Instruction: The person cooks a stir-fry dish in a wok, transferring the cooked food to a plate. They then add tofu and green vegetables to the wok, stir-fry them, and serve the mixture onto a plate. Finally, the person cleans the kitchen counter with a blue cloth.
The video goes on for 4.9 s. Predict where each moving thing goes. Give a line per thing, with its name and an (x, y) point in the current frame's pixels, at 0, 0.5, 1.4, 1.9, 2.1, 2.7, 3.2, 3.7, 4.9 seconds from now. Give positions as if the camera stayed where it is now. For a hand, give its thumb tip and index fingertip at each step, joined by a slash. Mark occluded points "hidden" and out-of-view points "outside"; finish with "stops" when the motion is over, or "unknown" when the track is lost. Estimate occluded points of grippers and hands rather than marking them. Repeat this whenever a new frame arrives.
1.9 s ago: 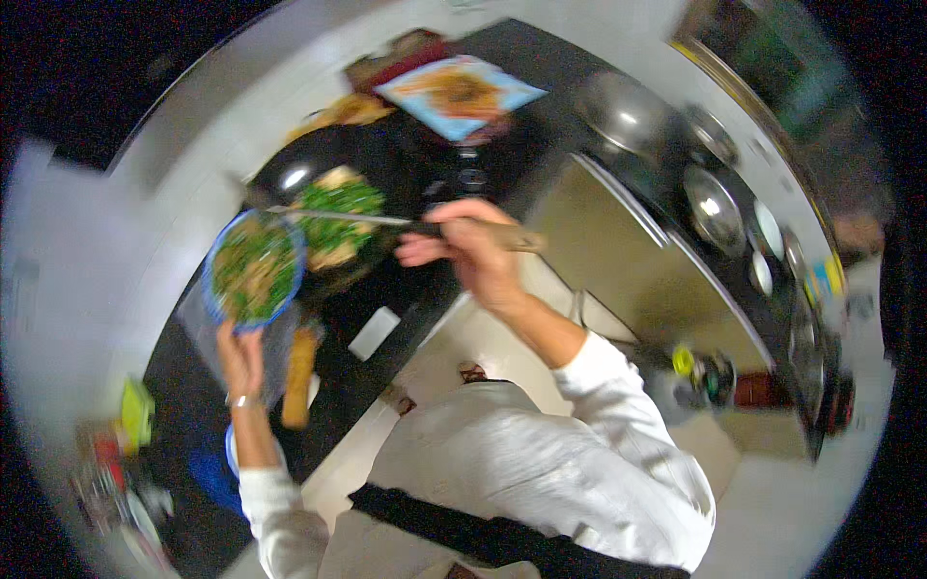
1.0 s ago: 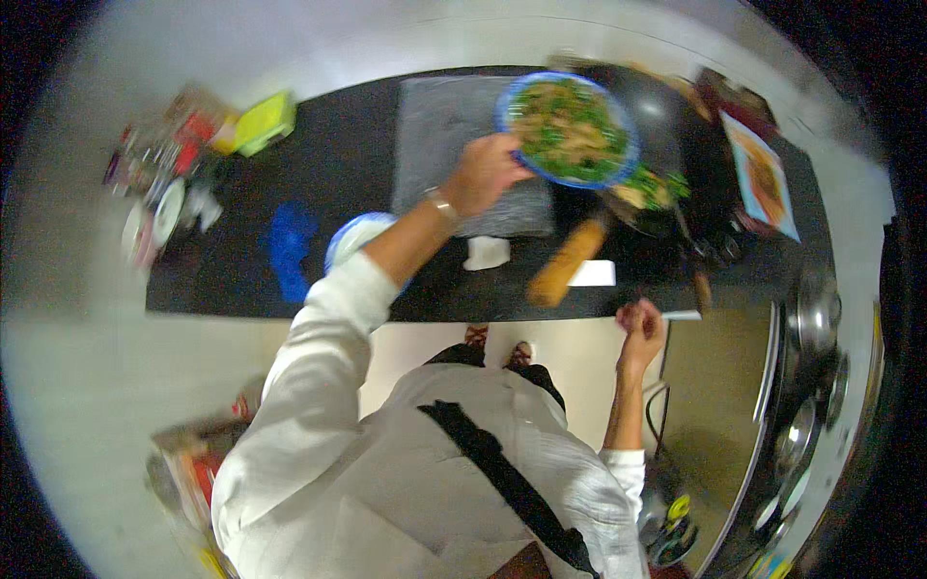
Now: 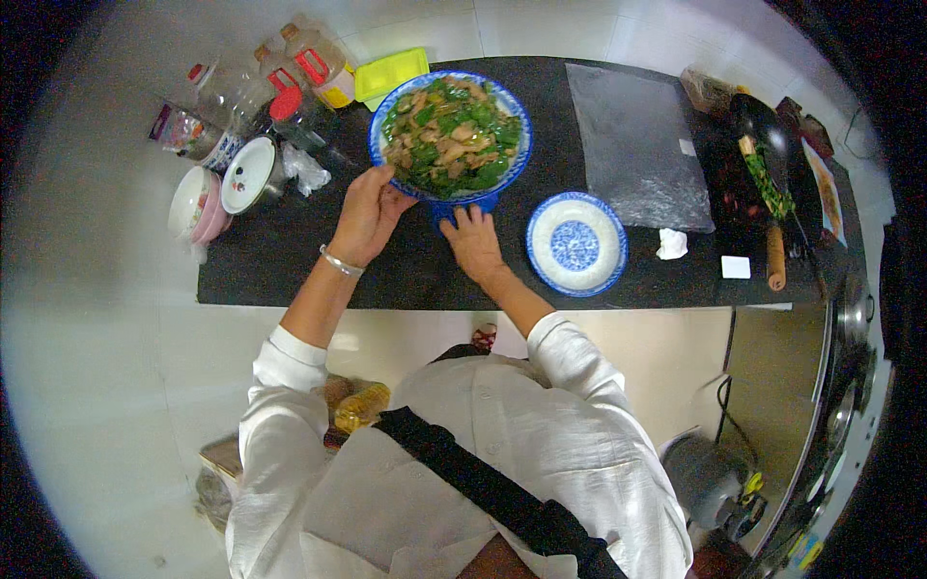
blue-rimmed plate of meat and green pepper stir-fry: (450, 136) (362, 193) (335, 243) (347, 221) (346, 231) (291, 342) (278, 513) outside outside
blue cloth: (461, 210) (474, 215) (410, 157) (465, 200) (458, 182) (447, 246) (423, 188) (403, 220) (403, 220)
left hand: (384, 170)/(402, 169) (365, 228)/(373, 209) (337, 264)/(352, 253) (336, 262)/(349, 254) (339, 272)/(351, 264) (336, 328)/(343, 310) (322, 454)/(313, 437) outside outside
right hand: (450, 240)/(446, 224) (488, 212)/(470, 193) (426, 142)/(416, 156) (465, 207)/(450, 203) (471, 177)/(443, 180) (437, 187)/(408, 211) (376, 211)/(379, 200) (324, 542)/(327, 541) outside

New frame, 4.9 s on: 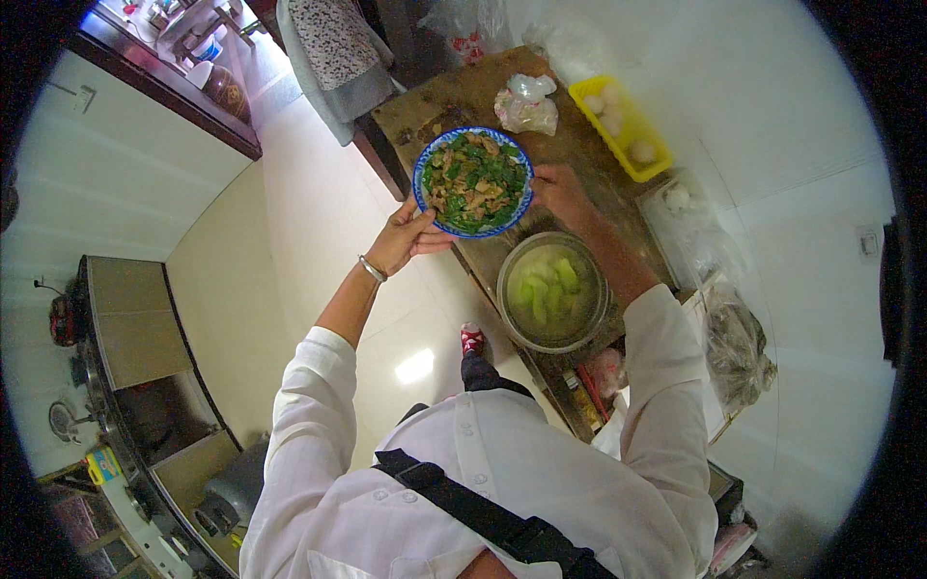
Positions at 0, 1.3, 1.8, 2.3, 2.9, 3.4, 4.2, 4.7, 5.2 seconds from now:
blue-rimmed plate of meat and green pepper stir-fry: (472, 182) (557, 339) hidden hidden hidden hidden hidden hidden hidden
left hand: (430, 212)/(435, 191) (473, 468)/(481, 464) outside outside outside outside stops
right hand: (527, 181)/(517, 182) (529, 539)/(517, 523) outside outside unknown

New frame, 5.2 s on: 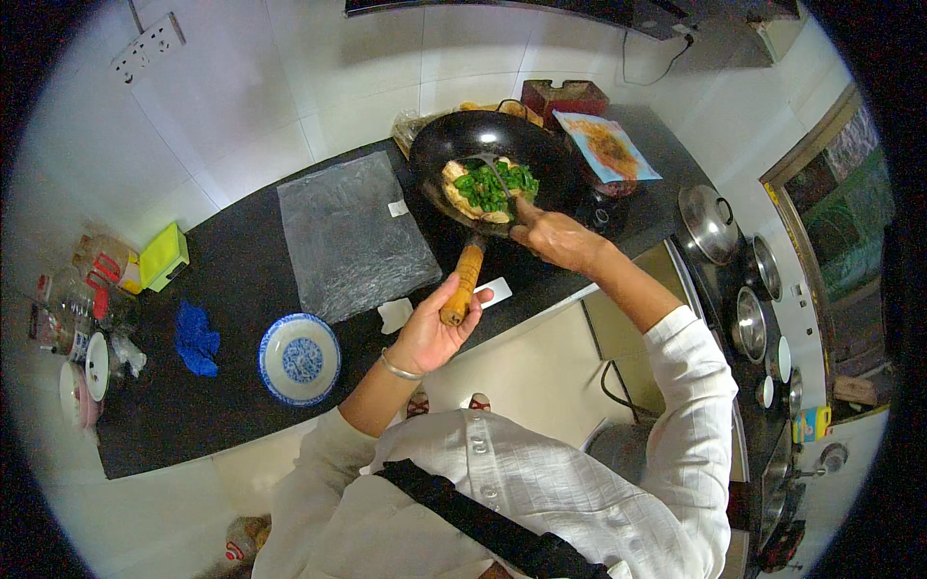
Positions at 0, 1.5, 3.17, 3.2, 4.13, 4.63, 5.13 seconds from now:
metal spatula with wooden handle: (510, 195) (546, 190) (536, 218) (536, 218) (536, 218) (536, 218) hidden
blue cloth: (196, 337) (196, 337) (190, 348) (191, 345) (174, 343) (167, 313) (356, 442)
left hand: (449, 275)/(477, 275) (423, 277)/(443, 279) (226, 307)/(204, 301) (221, 315)/(198, 308) (138, 325)/(138, 325) (153, 293)/(145, 284) (342, 400)/(347, 391)
right hand: (534, 238)/(525, 231) (599, 213)/(586, 205) (526, 382)/(524, 369) (522, 386)/(519, 374) (490, 419)/(481, 412) (407, 423)/(401, 414) (418, 468)/(411, 448)

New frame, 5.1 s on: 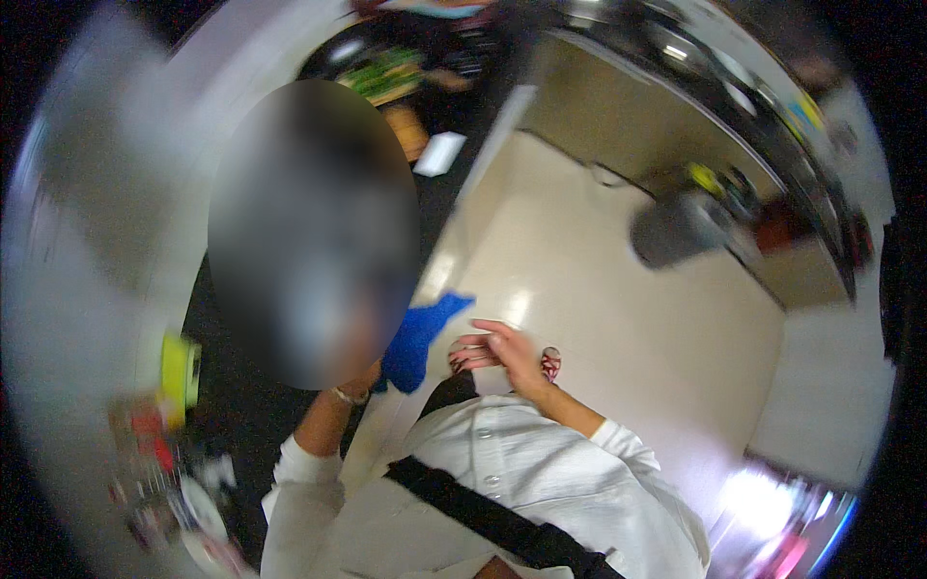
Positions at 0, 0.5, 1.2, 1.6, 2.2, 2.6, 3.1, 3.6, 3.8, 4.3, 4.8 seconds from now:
blue cloth: (417, 339) (663, 354) (599, 270) (658, 267) (791, 305) (814, 263) (798, 161) (781, 148) stops
small white bowl: (746, 101) (746, 101) (746, 101) (746, 101) (746, 101) (746, 101) (746, 101) (746, 97) (776, 108) (822, 146) (828, 151)
left hand: (378, 310)/(379, 303) (647, 327)/(640, 327) (590, 233)/(574, 245) (658, 257)/(647, 250) (776, 208)/(774, 212) (757, 125)/(752, 126) (724, 98)/(720, 99) (736, 107)/(726, 102) (766, 114)/(758, 111) (811, 147)/(805, 145) (817, 151)/(813, 150)
right hand: (496, 336)/(478, 326) (654, 385)/(649, 371) (690, 354)/(680, 350) (699, 297)/(689, 288) (797, 306)/(791, 301) (827, 266)/(818, 256) (810, 165)/(804, 163) (815, 177)/(810, 175) (822, 180)/(820, 179) (825, 175)/(827, 171) (825, 178)/(828, 172)

